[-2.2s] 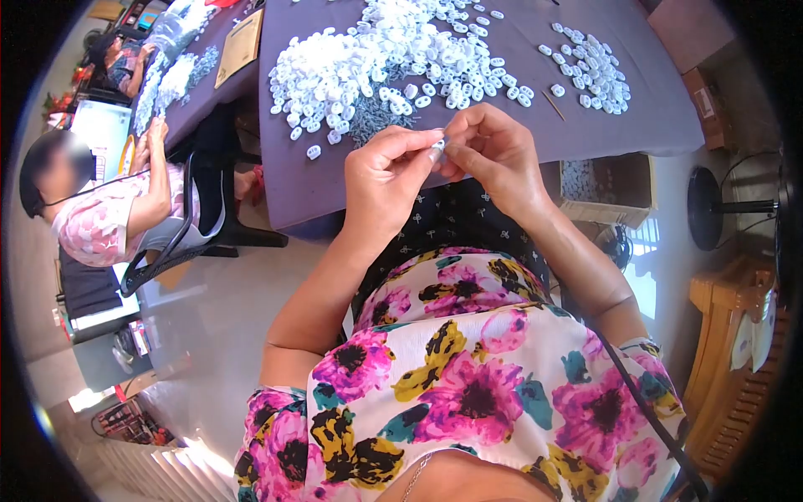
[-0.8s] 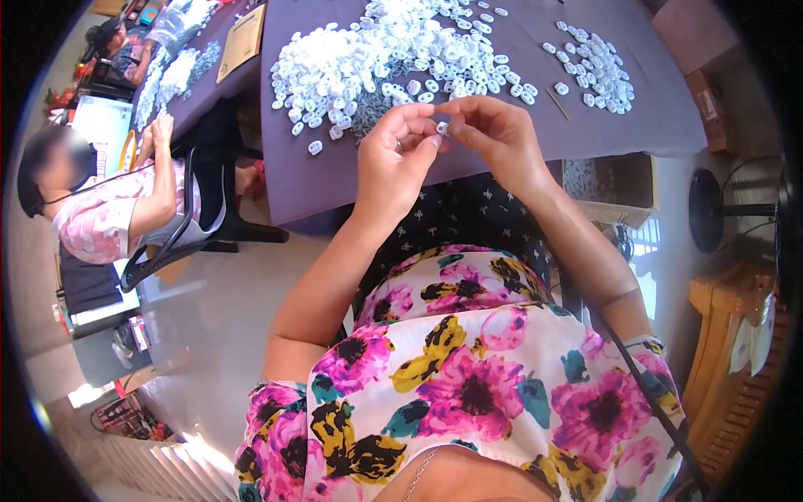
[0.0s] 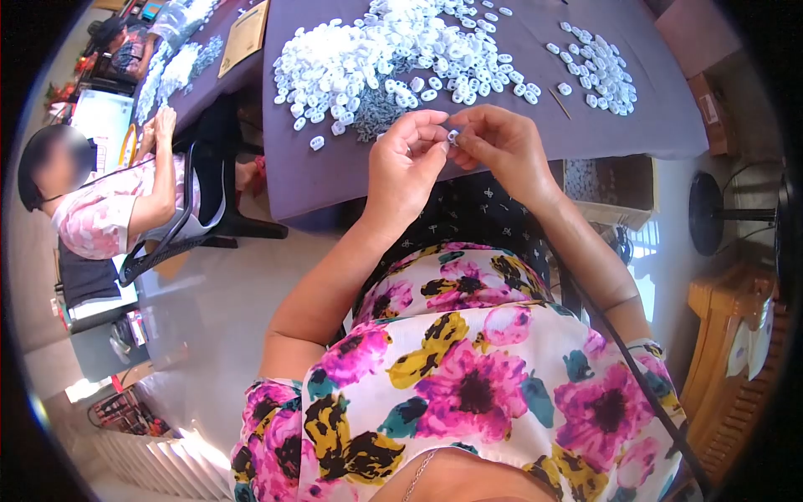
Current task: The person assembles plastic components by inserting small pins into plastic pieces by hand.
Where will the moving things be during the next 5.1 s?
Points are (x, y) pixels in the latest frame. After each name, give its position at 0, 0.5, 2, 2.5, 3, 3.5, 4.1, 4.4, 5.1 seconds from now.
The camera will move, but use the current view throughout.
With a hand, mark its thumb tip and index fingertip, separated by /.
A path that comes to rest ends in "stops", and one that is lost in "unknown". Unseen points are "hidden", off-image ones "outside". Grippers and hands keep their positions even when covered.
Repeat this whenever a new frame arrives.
small translucent plastic insert with pin: (453, 137) (451, 141) (467, 123) (444, 153) (464, 140) (513, 95) (470, 45) (356, 80) (388, 84)
white oval two-hole plastic piece: hidden hidden (433, 110) (436, 158) (385, 146) (365, 150) stops
left hand: (444, 144)/(444, 118) (441, 148)/(443, 123) (426, 113)/(426, 107) (440, 162)/(445, 148) (382, 154)/(388, 136) (360, 147)/(367, 148) (363, 149)/(368, 141) (366, 151)/(370, 143) (368, 152)/(373, 147)
right hand: (461, 135)/(454, 127) (457, 147)/(450, 137) (473, 127)/(467, 121) (448, 152)/(440, 146) (469, 140)/(466, 136) (514, 98)/(513, 96) (469, 48)/(470, 47) (359, 79)/(359, 77) (394, 75)/(394, 75)

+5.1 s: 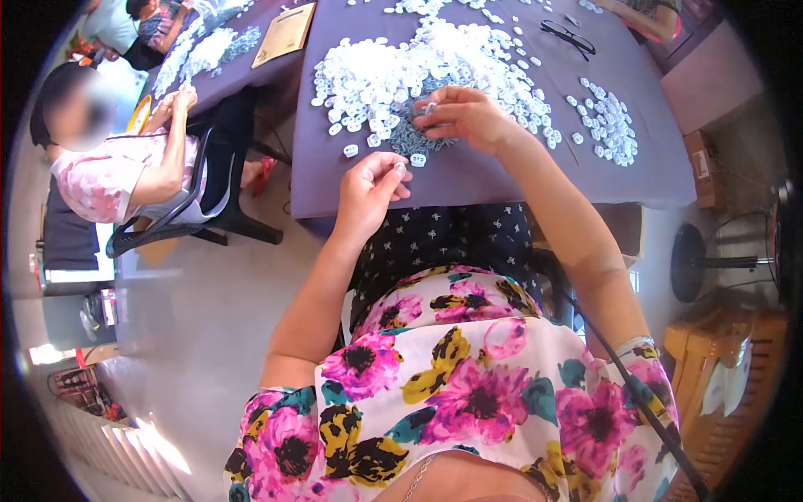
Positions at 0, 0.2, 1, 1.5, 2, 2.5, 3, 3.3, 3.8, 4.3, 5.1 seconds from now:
small translucent plastic insert with pin: (429, 108) (464, 87) (377, 101) (455, 74) (464, 84) (466, 91) (464, 101) (453, 105) (460, 161) (467, 181) (466, 187)
white oval two-hole plastic piece: (400, 167) (401, 164) (403, 167) (402, 167) (403, 166) (403, 168) (403, 168) (398, 164) (424, 167) (449, 182) (448, 188)
left hand: (401, 166)/(405, 163) (401, 165)/(405, 160) (403, 171)/(407, 162) (403, 171)/(408, 161) (408, 174)/(409, 159) (408, 174)/(410, 159) (409, 176)/(409, 160) (402, 170)/(404, 155) (426, 173)/(427, 154) (453, 193)/(453, 168) (452, 200)/(452, 173)
right hand: (437, 101)/(436, 101) (463, 87)/(464, 87) (381, 102)/(380, 97) (458, 72)/(457, 72) (470, 82)/(469, 82) (467, 87)/(464, 86) (471, 98)/(468, 95) (462, 106)/(457, 103) (464, 159)/(460, 154) (474, 180)/(468, 174) (472, 188)/(467, 182)

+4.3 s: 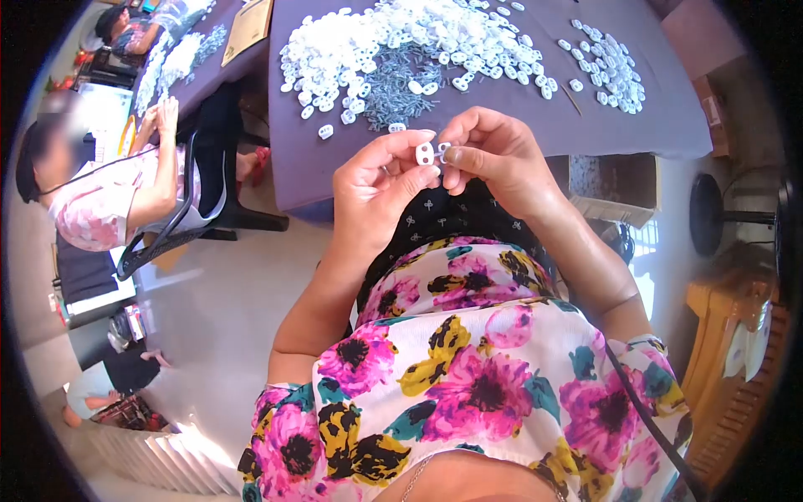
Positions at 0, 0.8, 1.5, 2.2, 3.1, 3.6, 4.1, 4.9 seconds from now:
white oval two-hole plastic piece: (424, 154) (427, 159) (421, 165) (423, 158) (437, 156) (451, 181) (464, 202) hidden
left hand: (429, 166)/(427, 137) (432, 173)/(429, 142) (416, 159)/(425, 153) (428, 169)/(427, 139) (443, 169)/(443, 139) (447, 184)/(455, 146) (458, 202)/(470, 178) (358, 68)/(346, 39)
right hand: (452, 149)/(445, 142) (453, 157)/(448, 150) (453, 159)/(449, 150) (450, 152)/(446, 145) (454, 152)/(452, 150) (455, 203)/(448, 182) (459, 213)/(460, 206) (542, 64)/(537, 34)

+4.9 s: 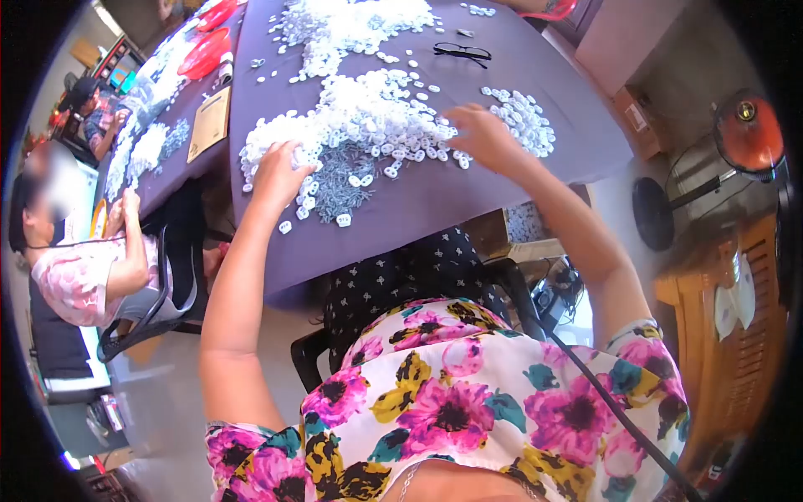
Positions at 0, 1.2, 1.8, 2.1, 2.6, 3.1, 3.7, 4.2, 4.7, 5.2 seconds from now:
left hand: (307, 167)/(295, 142) (325, 146)/(321, 129) (305, 156)/(302, 141) (298, 158)/(298, 149) (285, 160)/(279, 143) (264, 176)/(258, 162) (276, 203)/(263, 185) (296, 208)/(289, 194) stops
right hand: (453, 139)/(447, 113) (347, 131)/(338, 123) (384, 129)/(368, 113) (388, 127)/(379, 123) (345, 151)/(333, 143) (348, 146)/(338, 135) (413, 145)/(406, 133) (397, 148)/(390, 133) (305, 158)/(296, 152) (357, 133)/(347, 128)

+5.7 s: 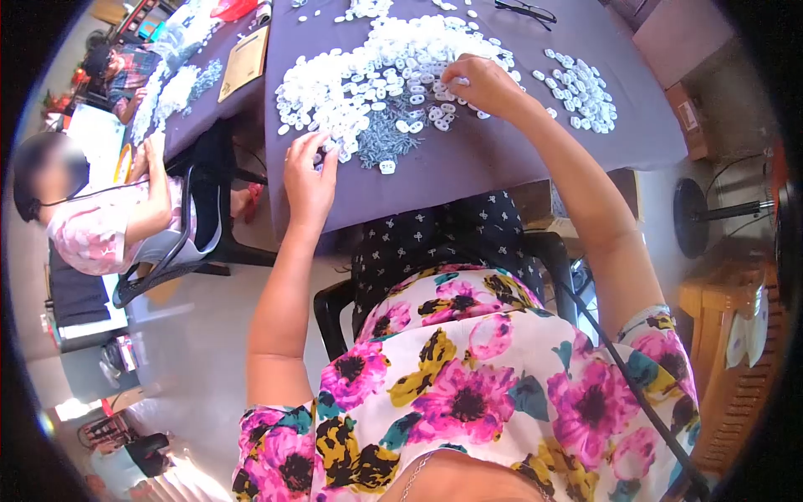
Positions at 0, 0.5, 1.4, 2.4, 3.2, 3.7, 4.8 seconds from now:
left hand: (335, 151)/(329, 136) (531, 460)/(587, 427) (537, 464)/(560, 444) (698, 368)/(694, 361) (664, 437)/(670, 432) (633, 455)/(622, 467) (379, 176)/(375, 168)
right hand: (455, 87)/(449, 78) (454, 70)/(448, 60) (599, 160)/(600, 147) (645, 212)/(648, 205) (656, 214)/(656, 208) (597, 188)/(594, 178) (427, 137)/(428, 131)

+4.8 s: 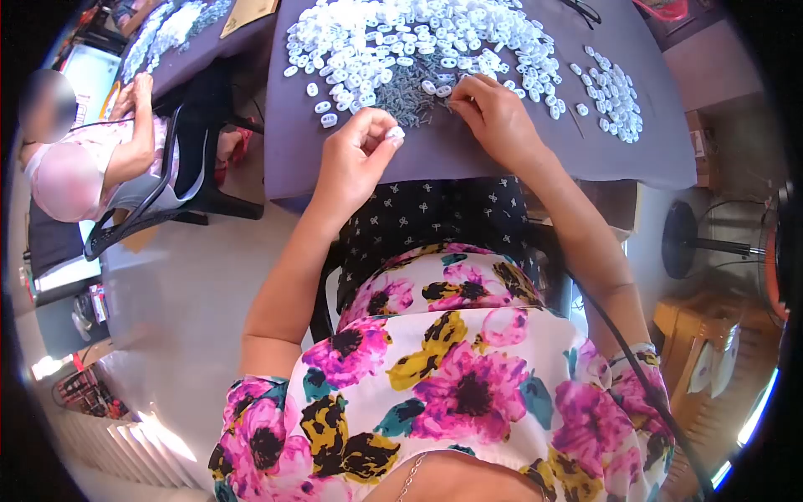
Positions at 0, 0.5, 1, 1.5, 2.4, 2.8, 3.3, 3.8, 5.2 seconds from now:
white oval two-hole plastic piece: (395, 134) (399, 130) (413, 134) (532, 64) hidden hidden hidden hidden hidden
small white plastic insert: hidden hidden hidden hidden hidden hidden hidden (548, 110) (497, 146)
left hand: (398, 138)/(395, 128) (400, 140)/(405, 117) (413, 148)/(415, 122) (532, 65)/(523, 63) (456, 32)/(453, 31) (437, 46)/(436, 38) (405, 54)/(405, 47) (463, 107)/(464, 101) (479, 148)/(482, 137)
right hand: (458, 105)/(460, 99) (485, 108)/(483, 98) (489, 109)/(486, 100) (486, 108)/(486, 104) (564, 80)/(564, 73) (559, 82)/(561, 75) (558, 86)/(563, 80) (549, 113)/(547, 112) (505, 149)/(498, 141)

